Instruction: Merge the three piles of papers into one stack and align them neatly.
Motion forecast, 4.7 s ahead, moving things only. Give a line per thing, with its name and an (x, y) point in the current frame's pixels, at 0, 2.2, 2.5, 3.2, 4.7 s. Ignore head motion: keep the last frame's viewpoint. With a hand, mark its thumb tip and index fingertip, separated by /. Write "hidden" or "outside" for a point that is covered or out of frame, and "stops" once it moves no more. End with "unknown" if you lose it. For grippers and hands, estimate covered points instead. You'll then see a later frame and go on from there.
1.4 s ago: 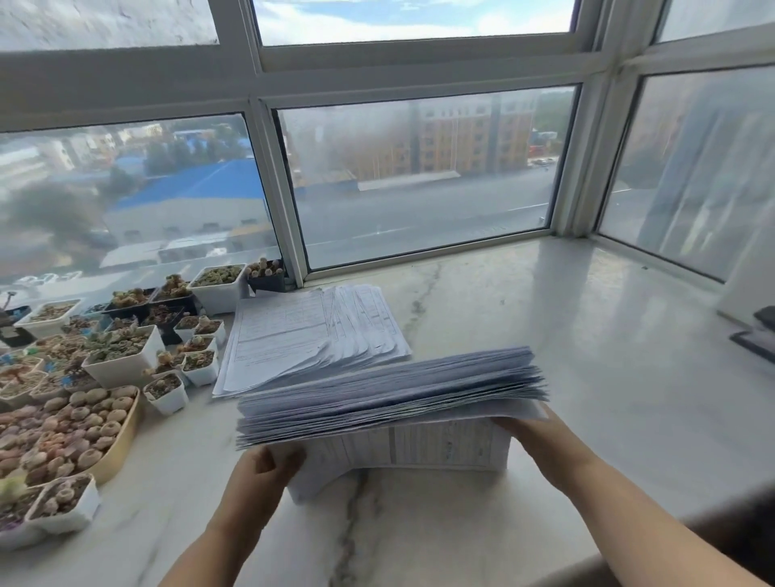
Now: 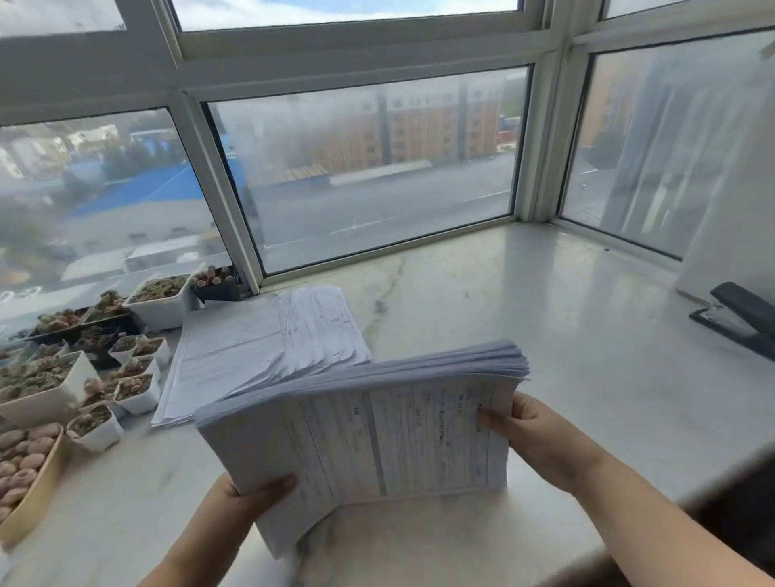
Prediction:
neat stack of printed forms: (369, 438) hidden hidden (381, 432) (452, 407)

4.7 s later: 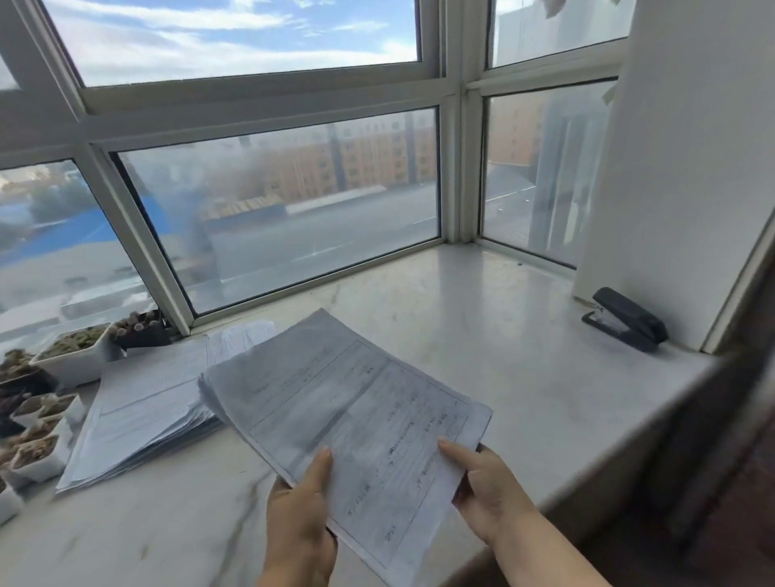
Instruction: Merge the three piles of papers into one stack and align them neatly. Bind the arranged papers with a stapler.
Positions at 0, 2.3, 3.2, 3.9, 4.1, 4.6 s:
neat stack of printed forms: (354, 430) (370, 421) (249, 492) (270, 501) (270, 510) (270, 515)
black stapler: (626, 320) (613, 320) (430, 468) (436, 474) stops
left hand: (331, 450)/(326, 437) (365, 439)/(349, 439) (255, 521)/(247, 521) (280, 528)/(272, 526) (279, 537)/(271, 537) (279, 545)/(272, 551)
right hand: (435, 445)/(428, 433) (617, 335)/(637, 321) (426, 491)/(425, 460) (399, 533)/(380, 536) (382, 525)/(359, 502) (388, 527)/(378, 479)

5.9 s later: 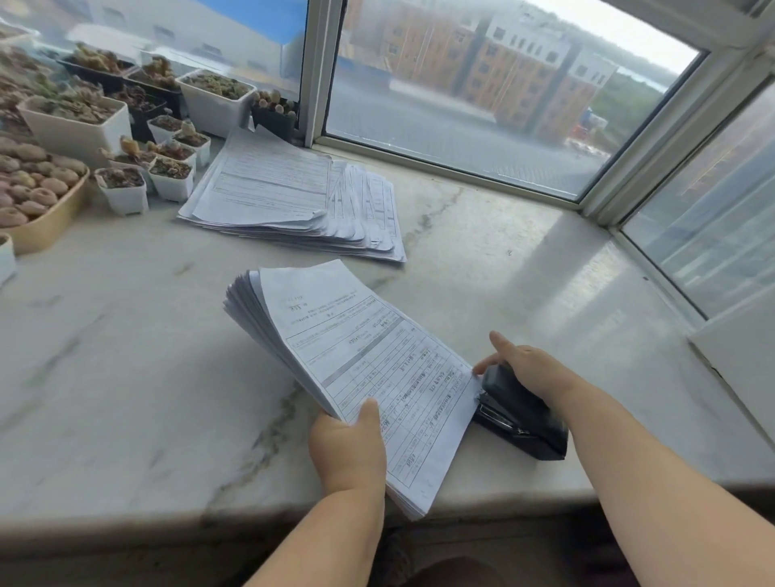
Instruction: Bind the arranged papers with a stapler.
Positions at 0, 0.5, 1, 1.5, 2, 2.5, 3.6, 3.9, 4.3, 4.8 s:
neat stack of printed forms: (361, 373) (361, 384) (354, 385) (341, 397) (342, 394) (325, 380) (532, 329) stops
black stapler: (521, 414) (521, 414) (507, 415) (492, 419) (498, 418) (518, 408) (657, 385) (646, 359) (503, 387) (508, 381)
left hand: (369, 400)/(366, 405) (371, 415)/(366, 422) (371, 417)/(366, 421) (375, 419)/(367, 428) (376, 424)/(368, 434) (359, 428)/(350, 424) (517, 333)/(484, 312) (429, 371)/(434, 341) (342, 359)/(354, 331) (293, 236)/(260, 200)
right hand: (492, 332)/(473, 375) (481, 335)/(477, 380) (474, 339)/(474, 379) (487, 358)/(483, 378) (468, 341)/(473, 371) (532, 427)/(540, 408) (655, 402)/(681, 402) (640, 382)/(665, 373) (499, 408)/(526, 393) (420, 250)/(422, 262)

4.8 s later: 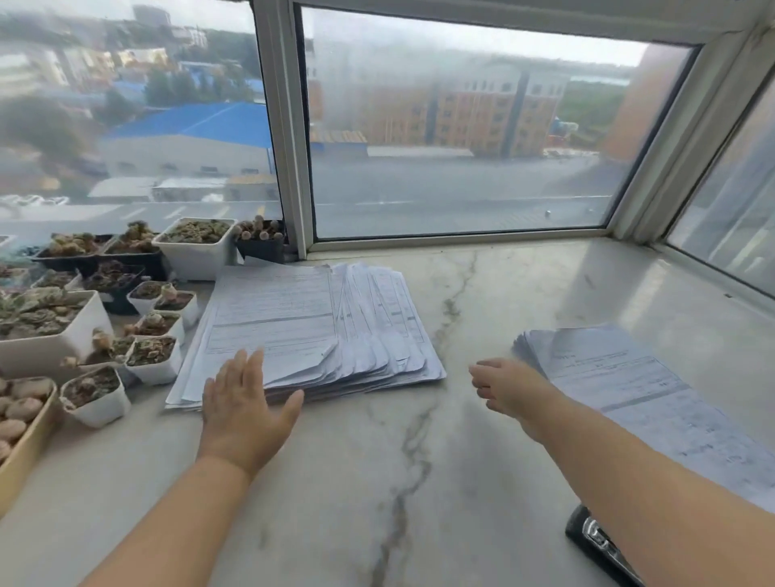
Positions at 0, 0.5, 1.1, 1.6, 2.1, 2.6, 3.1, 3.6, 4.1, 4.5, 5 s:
uneven stack of printed forms: (309, 329) (301, 333) (305, 342) (373, 476) (366, 368) (380, 425) (378, 489) (366, 468) (374, 459) (355, 441) (350, 539)
left hand: (304, 392)/(258, 354) (297, 407)/(267, 364) (282, 398)/(275, 374) (307, 513)/(267, 451) (310, 525)/(285, 468) (283, 528)/(244, 449) outside outside/(79, 354) (215, 430)/(213, 347) (231, 518)/(246, 427) outside/(194, 541)
right hand: (462, 370)/(469, 382) (398, 321)/(398, 324) (345, 361)/(353, 356) (427, 504)/(417, 479) (486, 484)/(459, 457) (454, 485)/(456, 445) (444, 493)/(437, 496) (439, 536)/(429, 463) outside/(440, 453) (452, 461)/(429, 414) (362, 459)/(326, 459)

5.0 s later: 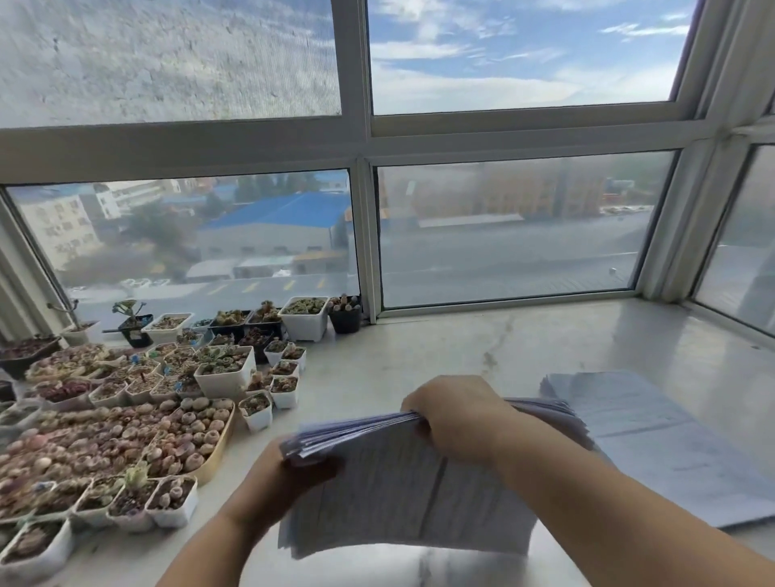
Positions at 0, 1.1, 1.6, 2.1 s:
left hand: (352, 471)/(356, 436) (327, 503)/(318, 491) (327, 512)/(306, 490) (332, 492)/(293, 446)
right hand: (424, 413)/(407, 416) (474, 474)/(483, 447) (496, 514)/(494, 468) (497, 492)/(493, 466)

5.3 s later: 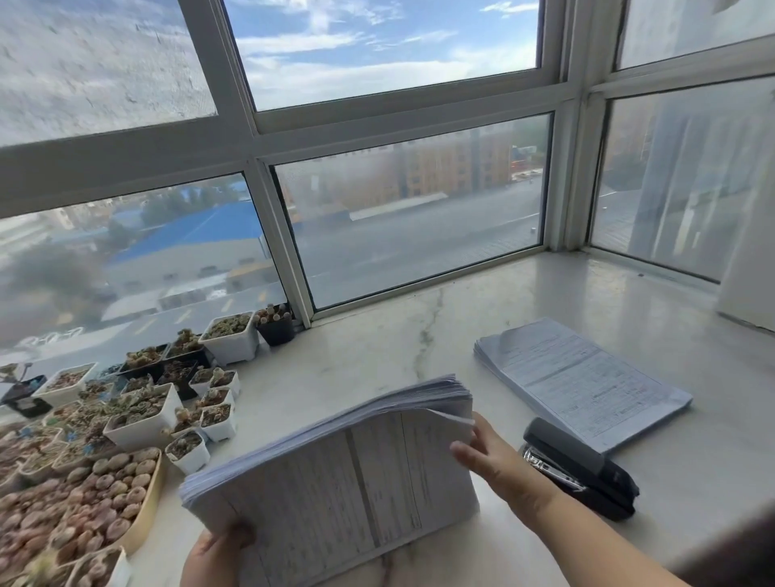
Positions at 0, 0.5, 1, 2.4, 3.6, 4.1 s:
uneven stack of printed forms: hidden hidden (346, 484) (358, 472) (356, 447) (351, 447)

